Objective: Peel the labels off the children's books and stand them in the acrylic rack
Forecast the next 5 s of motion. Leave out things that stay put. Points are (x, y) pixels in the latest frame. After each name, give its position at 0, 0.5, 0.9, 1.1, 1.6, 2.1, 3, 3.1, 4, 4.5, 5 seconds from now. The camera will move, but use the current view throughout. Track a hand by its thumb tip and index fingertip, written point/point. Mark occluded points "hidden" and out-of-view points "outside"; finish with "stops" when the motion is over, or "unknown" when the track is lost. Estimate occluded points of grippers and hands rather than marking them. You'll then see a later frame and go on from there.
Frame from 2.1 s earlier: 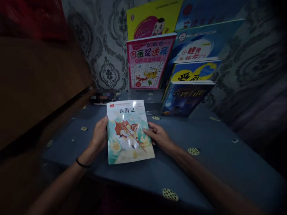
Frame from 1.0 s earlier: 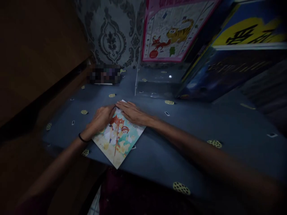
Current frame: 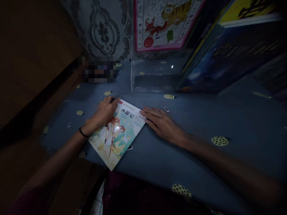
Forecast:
white and teal Journey to the West book: (117, 131) (116, 131) (116, 129) (116, 126) (118, 124) (119, 123) (117, 123) stops
left hand: (117, 105)/(120, 99) (128, 114)/(135, 112) (143, 129)/(141, 120) (136, 131)/(140, 123) (132, 128)/(137, 117) (139, 125)/(139, 118) (135, 125)/(137, 117) stops
right hand: (145, 119)/(138, 112) (146, 119)/(139, 114) (154, 112)/(146, 107) (153, 116)/(142, 112) (151, 118)/(142, 113) (147, 126)/(136, 113) (145, 121)/(139, 121) (144, 122)/(138, 122) (150, 121)/(139, 120) (146, 127)/(140, 127) (147, 127)/(139, 127)

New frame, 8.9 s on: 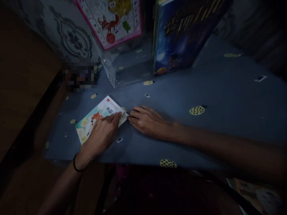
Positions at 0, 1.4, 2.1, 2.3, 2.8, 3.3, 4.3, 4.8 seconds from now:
left hand: (114, 122)/(121, 116) (115, 122)/(121, 116) (122, 127)/(122, 119) (102, 124)/(102, 116) (92, 124)/(88, 120) (113, 143)/(111, 130) (110, 141)/(113, 136) (110, 142)/(113, 136)
right hand: (129, 121)/(129, 121) (129, 120)/(131, 122) (128, 121)/(127, 120) (129, 123)/(127, 122) (115, 107)/(116, 103) (109, 103)/(112, 98) (125, 142)/(114, 139) (125, 144)/(116, 143)

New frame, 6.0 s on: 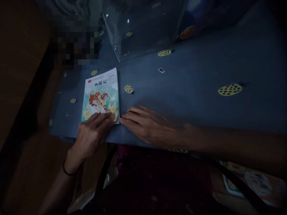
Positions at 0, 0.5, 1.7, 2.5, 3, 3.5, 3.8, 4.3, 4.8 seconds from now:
white and teal Journey to the West book: (100, 97) (100, 97) (97, 100) (100, 103) (102, 104) (101, 104) (101, 100) (103, 72) (112, 50)
left hand: (112, 124)/(115, 117) (110, 124)/(116, 117) (107, 131)/(118, 121) (101, 85)/(101, 74) (88, 96)/(86, 88) (86, 93)/(85, 92) (77, 82)/(78, 80) (55, 31)/(75, 41) (66, 40)/(94, 50)
right hand: (130, 126)/(121, 124) (131, 126)/(118, 122) (128, 125)/(120, 124) (122, 128)/(118, 127) (101, 95)/(106, 80) (102, 89)/(108, 74) (105, 77)/(116, 69) (125, 11)/(122, 50) (142, 18)/(132, 36)

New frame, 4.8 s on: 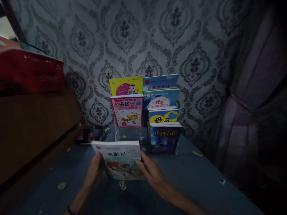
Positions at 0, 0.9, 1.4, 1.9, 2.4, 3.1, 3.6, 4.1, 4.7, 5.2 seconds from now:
white and teal Journey to the West book: (120, 161) (120, 167) (120, 170) (123, 163) (128, 136) (127, 97) (128, 103) (129, 108) (129, 113) (129, 113)
left hand: (102, 152)/(108, 151) (117, 173)/(115, 172) (107, 168)/(108, 168) (113, 163)/(110, 159) (118, 131)/(119, 133) (115, 102)/(116, 104) (116, 106)/(116, 107) (117, 111)/(116, 110) stops

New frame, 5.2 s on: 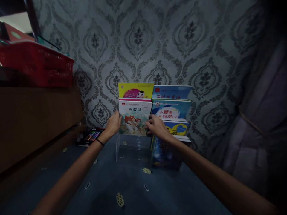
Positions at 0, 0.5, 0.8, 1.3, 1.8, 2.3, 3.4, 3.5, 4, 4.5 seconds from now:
small black book with colorful cover: (91, 136) (91, 136) (91, 136) (91, 136) (91, 136) (91, 136) (90, 136) (89, 136) (90, 137) (85, 160)
left hand: (120, 117)/(121, 116) (120, 118)/(122, 116) (120, 123)/(122, 117) (119, 125)/(122, 119) (119, 121)/(121, 115) (122, 119)/(123, 115) (96, 145)/(95, 138) (96, 144)/(96, 138) (94, 143)/(93, 142) (91, 170)/(89, 171)

